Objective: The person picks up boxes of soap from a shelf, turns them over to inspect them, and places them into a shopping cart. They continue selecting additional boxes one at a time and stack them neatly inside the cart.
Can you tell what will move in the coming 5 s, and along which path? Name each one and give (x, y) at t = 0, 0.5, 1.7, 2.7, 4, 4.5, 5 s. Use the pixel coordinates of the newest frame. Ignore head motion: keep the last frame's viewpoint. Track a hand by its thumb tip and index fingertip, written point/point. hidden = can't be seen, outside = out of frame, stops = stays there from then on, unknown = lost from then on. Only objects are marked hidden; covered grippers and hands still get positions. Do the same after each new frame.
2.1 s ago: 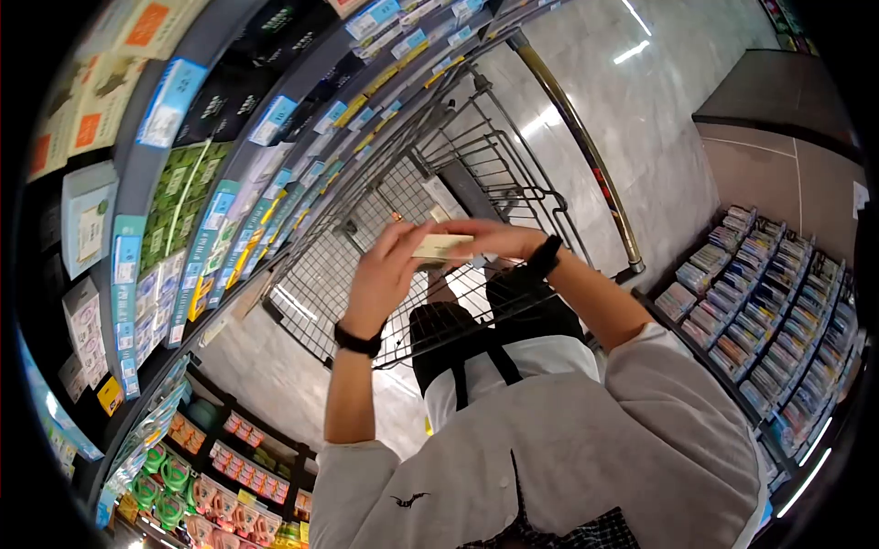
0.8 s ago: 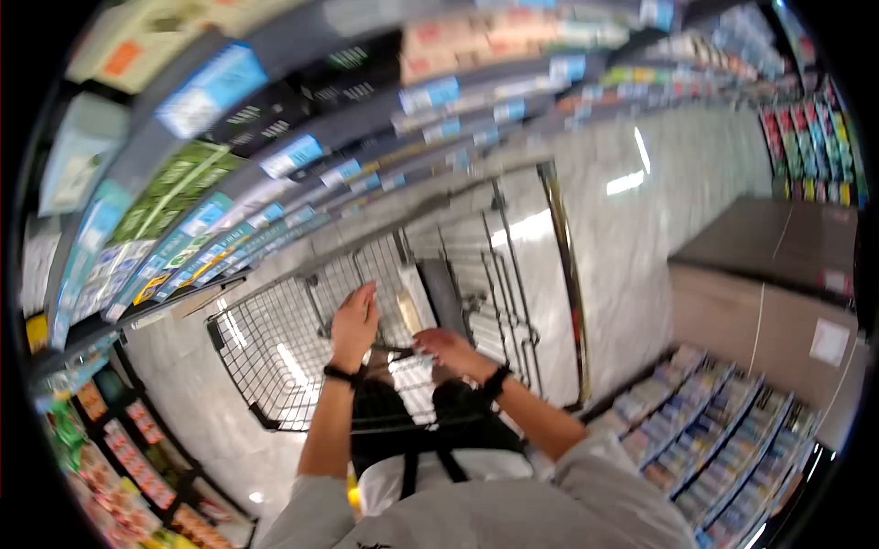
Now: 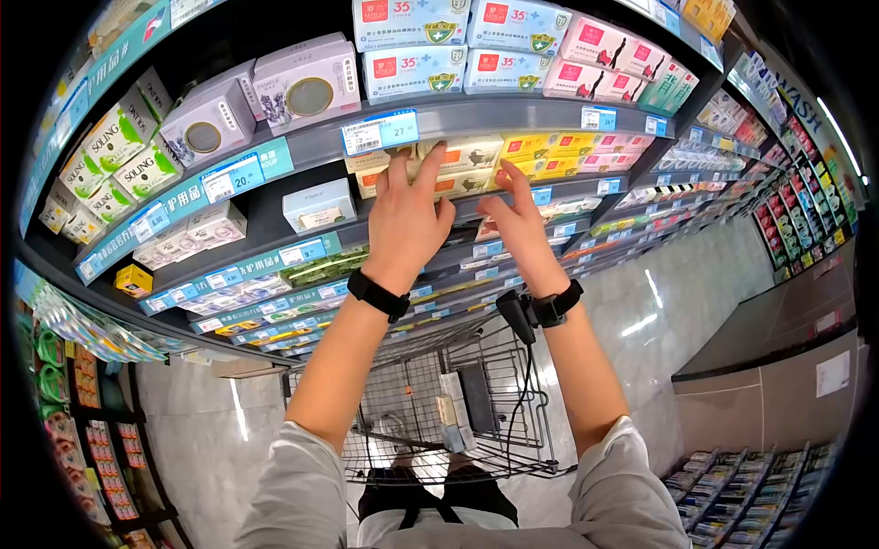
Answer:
cream and orange soap box: (464, 155) (463, 258) (437, 380) stops
cream and orange soap box: (466, 183) (466, 183) hidden (454, 179) (443, 373) (447, 398) (449, 408)
left hand: (438, 198)/(438, 144) (447, 295)/(416, 241) (431, 386)/(433, 387) (433, 215)/(433, 179) (441, 370)/(430, 362) (439, 395)/(436, 388) (453, 392)/(437, 377)
right hand: (483, 195)/(499, 160) (509, 271)/(508, 250) (441, 398)/(437, 398) (483, 205)/(498, 178) (443, 384)/(444, 382) (454, 397)/(452, 396) (463, 421)/(459, 422)

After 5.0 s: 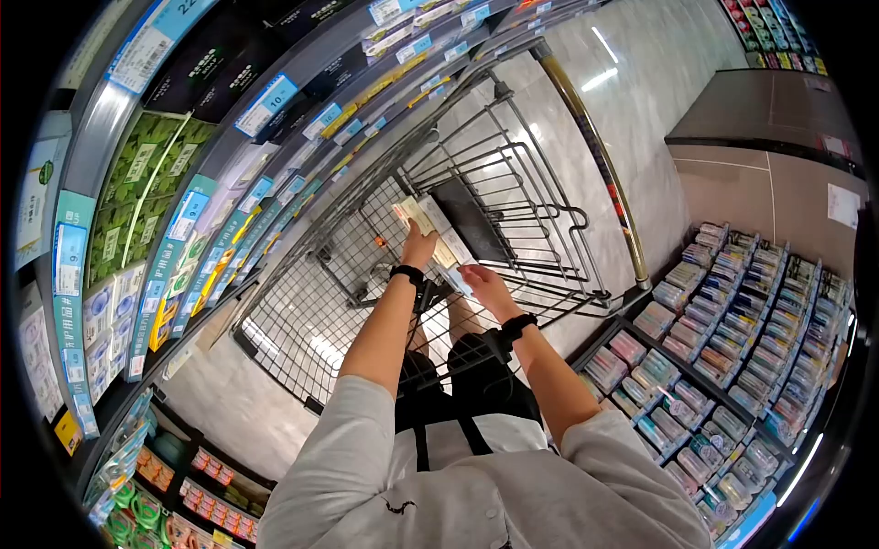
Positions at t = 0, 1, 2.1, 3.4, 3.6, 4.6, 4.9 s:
metal shopping cart: (433, 247) (429, 252) (493, 228) (500, 170) stops
cream and orange soap box: (439, 251) (507, 179) stops
yellow soap box: hidden hidden hidden hidden hidden (576, 188) (514, 202)
left hand: (435, 229)/(406, 215) (320, 300)/(314, 291) (423, 406)/(414, 400) (398, 123)/(356, 54) unknown
right hand: (465, 270)/(460, 269) (624, 236)/(635, 210) (678, 211)/(687, 196) unknown

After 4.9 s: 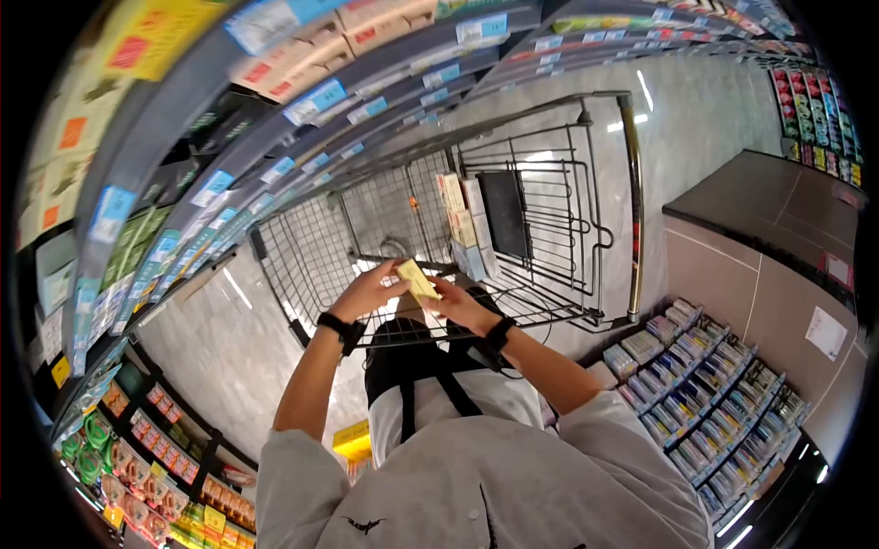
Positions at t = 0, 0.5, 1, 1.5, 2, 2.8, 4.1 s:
yellow soap box: (418, 281) (454, 254) (454, 266) stops
yellow soap box: (154, 38) (154, 38) (154, 38) (154, 38) outside (421, 301) (453, 254)
left hand: (409, 283)/(404, 257) (454, 255)/(446, 237) (403, 249)/(402, 241) unknown
right hand: (422, 295)/(420, 275) (455, 274)/(457, 267) (447, 253)/(443, 247) (350, 84)/(327, 11) (323, 161)/(309, 75) (435, 308)/(405, 235) (463, 275)/(466, 277)

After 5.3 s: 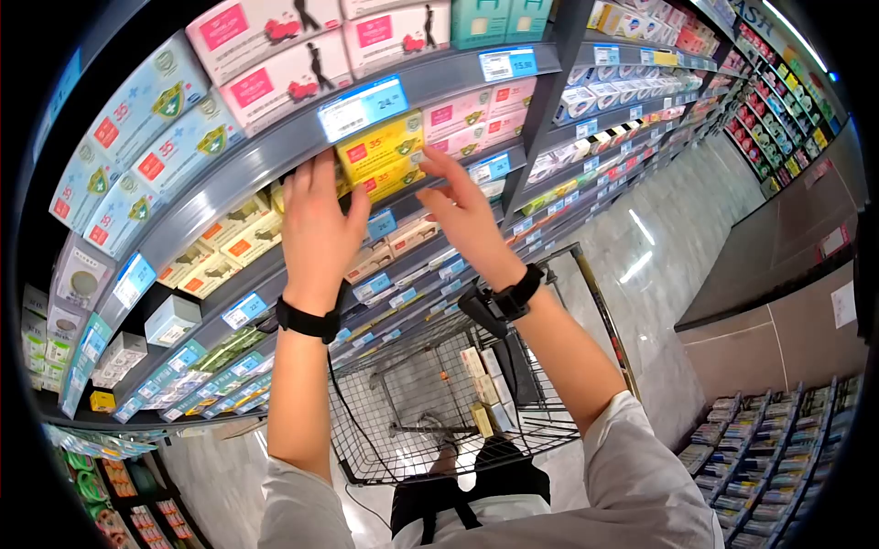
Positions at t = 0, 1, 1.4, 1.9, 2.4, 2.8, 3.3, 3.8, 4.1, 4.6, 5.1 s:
yellow soap box: (380, 144) (467, 407) (467, 391) (472, 391) (472, 391) (472, 391) (472, 391) (472, 391) hidden hidden hidden
yellow soap box: (391, 177) (391, 177) (391, 177) (391, 177) (391, 177) (380, 169) (390, 299) (481, 408) (479, 388) stops
left hand: (354, 178)/(330, 137) (456, 403)/(451, 400) (469, 387)/(458, 373) (462, 392)/(460, 391) (321, 320)/(331, 307) (360, 188)/(344, 158) (363, 319)/(355, 297) (468, 402)/(464, 387) (464, 386)/(459, 385) (478, 389)/(467, 380) (478, 382)/(466, 366)
right hand: (424, 192)/(428, 148) (470, 406)/(474, 401) (479, 393)/(477, 390) (485, 394)/(485, 400) (459, 307)/(448, 300) (411, 246)/(402, 214) (473, 280)/(449, 277) (488, 398)/(485, 408) (487, 379)/(489, 385) (483, 394)/(487, 382) (485, 394)/(482, 393)

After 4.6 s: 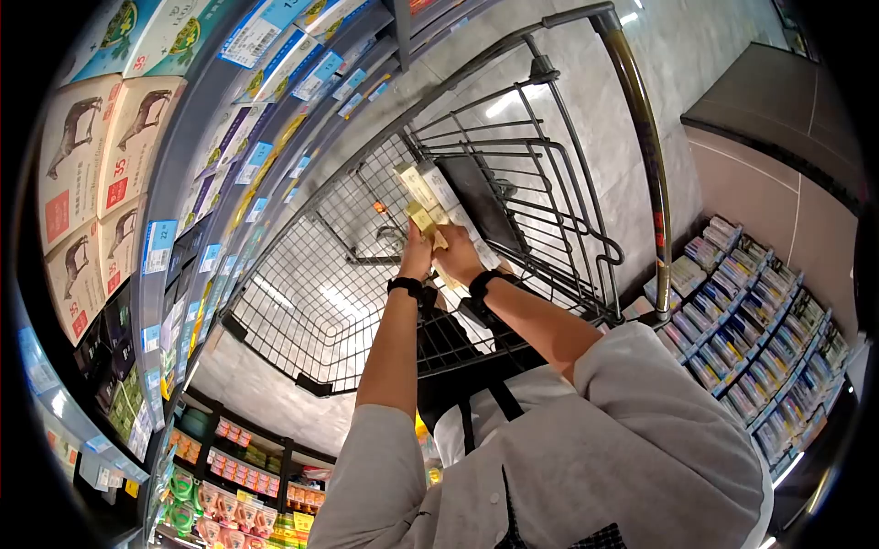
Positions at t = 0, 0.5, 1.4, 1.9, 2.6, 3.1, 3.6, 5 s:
metal shopping cart: (429, 226) (429, 226) (412, 284) (408, 278) (418, 273) (426, 269) (410, 261) (461, 189)
left hand: (429, 228)/(412, 212) (426, 222)/(404, 199) (320, 347)/(321, 346) (330, 382)/(329, 372) outside outside outside unknown
right hand: (436, 245)/(438, 222) (439, 244)/(435, 237) (663, 340)/(666, 328) (648, 311)/(667, 289) (644, 290)/(649, 268) (642, 293)/(643, 273) (648, 297)/(661, 281) (704, 241)/(705, 228)

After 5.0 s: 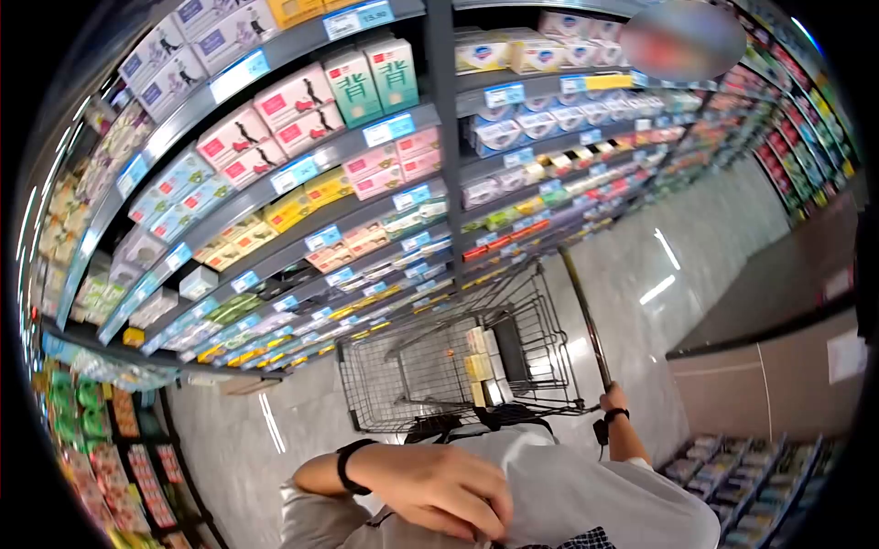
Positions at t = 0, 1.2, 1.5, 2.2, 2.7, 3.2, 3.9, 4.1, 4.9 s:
metal shopping cart: (460, 360) (485, 351) stops
pink soap box: (371, 163) (361, 185) (432, 320) (479, 314) (485, 321) stops
pink soap box: (378, 184) (378, 184) (378, 184) (378, 184) (378, 184) (378, 184) (379, 182) (374, 183) (498, 325)
left hand: (472, 532)/(497, 534) (343, 205)/(335, 189) (413, 319)/(419, 306) (480, 312)/(469, 309) (486, 332)/(483, 330) (379, 230)/(382, 217) (361, 198)/(356, 181) (365, 193)/(356, 179) (488, 327)/(476, 318)
right hand: (605, 392)/(608, 385) (407, 177)/(399, 179) (439, 309)/(434, 315) (491, 327)/(491, 323) (502, 334)/(499, 336) (439, 243)/(431, 236) (399, 202)/(404, 174) (398, 200)/(402, 176) (503, 323)/(505, 328)

